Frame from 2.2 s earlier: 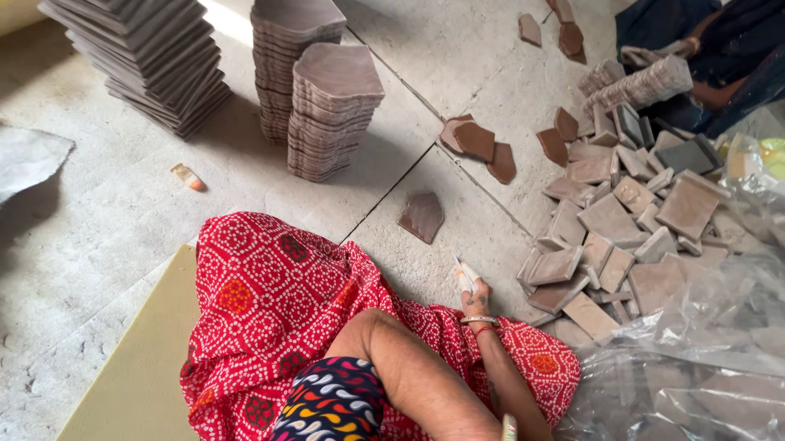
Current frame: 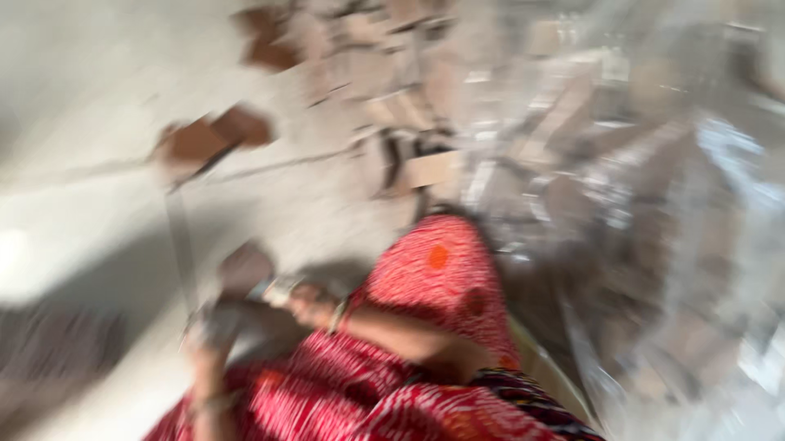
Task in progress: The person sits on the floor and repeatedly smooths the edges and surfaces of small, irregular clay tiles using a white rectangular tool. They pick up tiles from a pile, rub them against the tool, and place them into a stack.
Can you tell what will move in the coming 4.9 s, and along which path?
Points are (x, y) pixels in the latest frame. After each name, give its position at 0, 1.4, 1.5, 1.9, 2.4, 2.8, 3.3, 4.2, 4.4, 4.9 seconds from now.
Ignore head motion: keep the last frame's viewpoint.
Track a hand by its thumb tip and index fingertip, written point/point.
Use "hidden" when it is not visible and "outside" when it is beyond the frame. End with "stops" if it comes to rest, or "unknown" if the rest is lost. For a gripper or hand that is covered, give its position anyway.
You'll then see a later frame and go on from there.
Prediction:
flat rectangular metal scraper: (265, 292) (270, 264) (267, 241) (255, 263) (257, 270) (291, 262) (278, 254) (273, 239) (289, 277) (294, 261)
left hand: (243, 310)/(232, 289) (264, 300)/(250, 291) (266, 302)/(251, 292) (260, 297)/(210, 284) (262, 295)/(230, 282) (270, 291)/(255, 287) (284, 299)/(260, 283) (288, 302)/(239, 279) (288, 304)/(238, 280) (279, 306)/(245, 251)
right hand: (265, 292)/(240, 280) (296, 275)/(282, 269) (300, 277)/(289, 267) (294, 297)/(274, 288) (286, 273)/(271, 269) (316, 293)/(307, 285) (306, 284)/(287, 272) (311, 276)/(302, 273) (317, 288)/(305, 283) (328, 281)/(310, 273)

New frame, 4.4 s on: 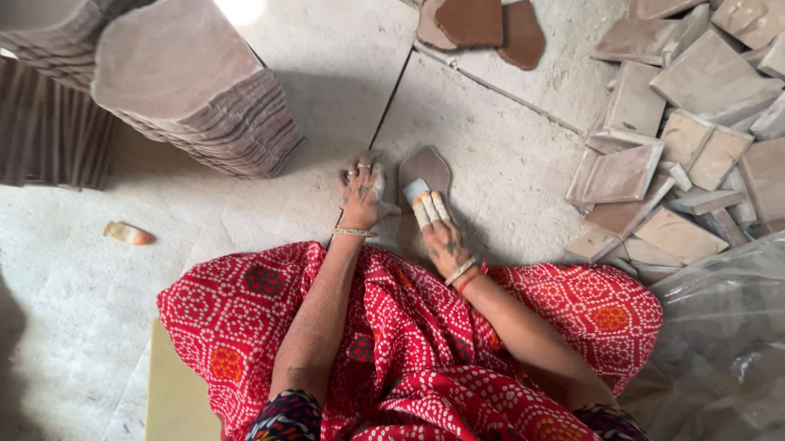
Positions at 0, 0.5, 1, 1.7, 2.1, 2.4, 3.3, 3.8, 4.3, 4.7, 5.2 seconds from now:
irregular brown clay tile: (424, 174) (426, 178) (421, 195) (415, 189) (418, 191) (433, 195) (445, 204) (422, 202) (415, 188) stops
flat rectangular metal scraper: (417, 192) (432, 182) (454, 200) (420, 189) (424, 184) (412, 182) (422, 193) (419, 165) (403, 172) (398, 160) (397, 180)
left hand: (400, 213)/(379, 161) (391, 208)/(406, 144) (408, 216)/(367, 158) (397, 218)/(387, 168) (398, 218)/(386, 168) (406, 222)/(385, 170) (413, 241)/(434, 159) (417, 228)/(392, 149) (375, 246)/(364, 204) (383, 246)/(374, 217) (384, 235)/(376, 209)
right hand: (431, 221)/(426, 208) (444, 222)/(436, 203) (462, 240)/(459, 222) (429, 231)/(425, 218) (435, 219)/(428, 202) (425, 202)/(415, 182) (439, 225)/(426, 201) (427, 207)/(423, 189) (412, 204)/(407, 194) (409, 197)/(406, 193) (414, 199)/(416, 194)

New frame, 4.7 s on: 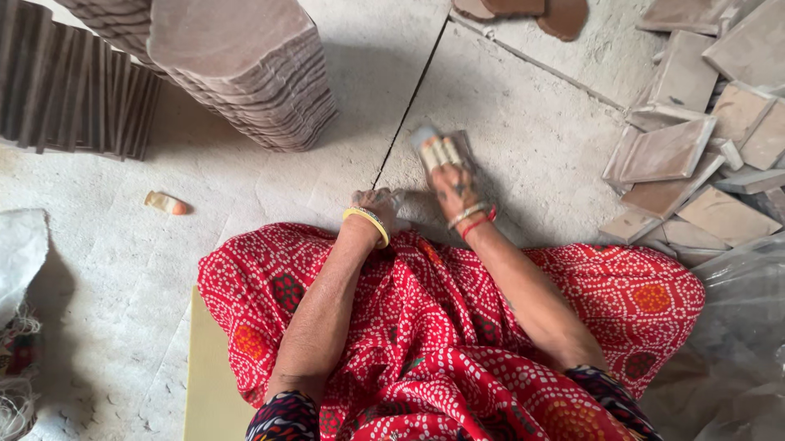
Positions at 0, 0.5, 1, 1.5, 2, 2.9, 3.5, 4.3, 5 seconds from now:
irregular brown clay tile: (449, 159) (450, 162) (440, 168) (441, 170) (441, 167) (444, 166) (415, 173) (411, 191) (402, 154)
flat rectangular metal scraper: (424, 138) (422, 159) (451, 146) (455, 170) (428, 171) (451, 170) (426, 162) (416, 158) (420, 141)
left hand: (407, 226)/(398, 196) (409, 214)/(400, 189) (406, 212)/(396, 186) (396, 198)/(386, 169) (377, 175)/(369, 157) (434, 149)/(426, 129) (386, 139)/(436, 146) (377, 153)/(417, 148) (366, 144)/(409, 126)
right hand: (435, 177)/(431, 173) (440, 179)/(442, 174) (458, 202)/(451, 186) (469, 204)/(461, 187) (462, 205)/(435, 188) (441, 213)/(456, 180) (418, 204)/(431, 169) (430, 182)/(429, 159) (420, 183)/(432, 148)

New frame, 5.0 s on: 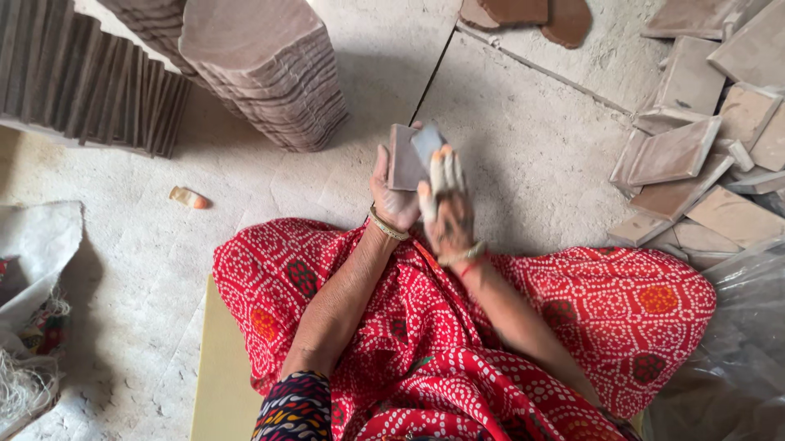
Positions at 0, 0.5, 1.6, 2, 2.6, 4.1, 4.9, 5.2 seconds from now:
irregular brown clay tile: (411, 158) (434, 158) (422, 163) (433, 167) (453, 174) stops
flat rectangular metal scraper: (428, 145) (391, 166) (441, 143) (480, 187) (512, 179) (476, 172) (466, 156) (473, 151)
left hand: (377, 147)/(419, 132) (382, 141)/(421, 128) (386, 144)/(425, 129) (378, 140)/(435, 132) (454, 181)/(450, 168) (457, 187)/(462, 179) (454, 200)/(463, 153) (454, 200)/(463, 153)
right hand: (427, 185)/(441, 153) (404, 211)/(413, 166) (428, 184)/(452, 149) (500, 180)/(477, 185) (508, 190)/(510, 183) (507, 199)/(500, 187) (476, 185)/(472, 173) (493, 189)/(487, 167)

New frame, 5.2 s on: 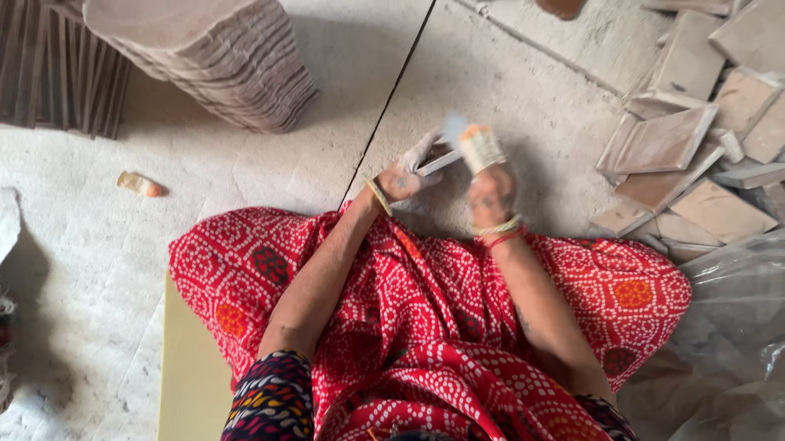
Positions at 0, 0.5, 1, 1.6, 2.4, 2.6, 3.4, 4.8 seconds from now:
irregular brown clay tile: (438, 160) (439, 161) (431, 164) (406, 168) (412, 169) (422, 178) (430, 181) hidden
flat rectangular metal scraper: (456, 131) (456, 132) (430, 138) (413, 151) (433, 150) (439, 160) (440, 130) (443, 152)
left hand: (435, 183)/(446, 132) (439, 182)/(443, 130) (439, 177)/(439, 122) (414, 181)/(417, 167) (409, 189)/(415, 160) (417, 197)/(418, 166) (433, 199)/(435, 172) (446, 202)/(447, 178)
right hand: (476, 173)/(471, 148) (465, 171)/(459, 151) (462, 171)/(457, 160) (443, 194)/(429, 169) (433, 177)/(440, 157) (435, 179)/(441, 161) (426, 156)/(450, 130) (445, 165)/(461, 149)

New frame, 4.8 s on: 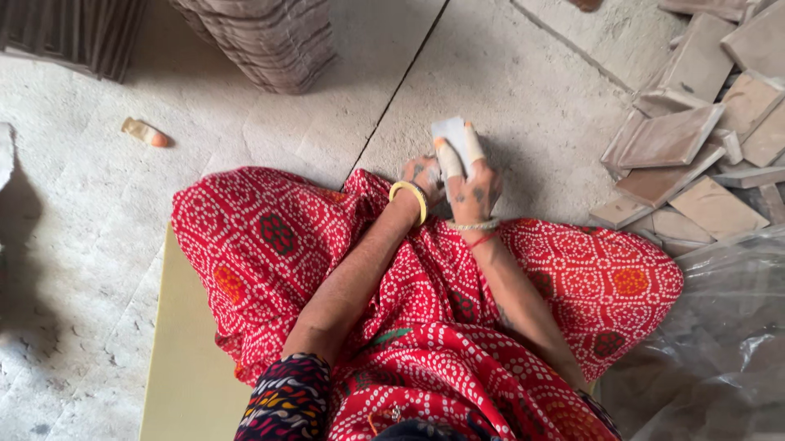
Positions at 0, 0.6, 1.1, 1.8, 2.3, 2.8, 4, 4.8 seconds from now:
flat rectangular metal scraper: (450, 136) (446, 136) (448, 131) (449, 128) (461, 123) stops
left hand: (447, 189)/(449, 165) (447, 186)/(443, 167) (439, 179)/(438, 159) (444, 176)/(442, 168) (434, 176)/(447, 149) (431, 182)/(441, 163) (434, 180)/(454, 164) (429, 195)/(449, 170)
right hand: (451, 149)/(468, 135) (454, 154)/(464, 153) (452, 148)/(466, 132) (444, 147)/(457, 135) (467, 131)/(477, 128) (472, 148)/(482, 148) (470, 153)/(478, 145) (468, 139)/(475, 149)

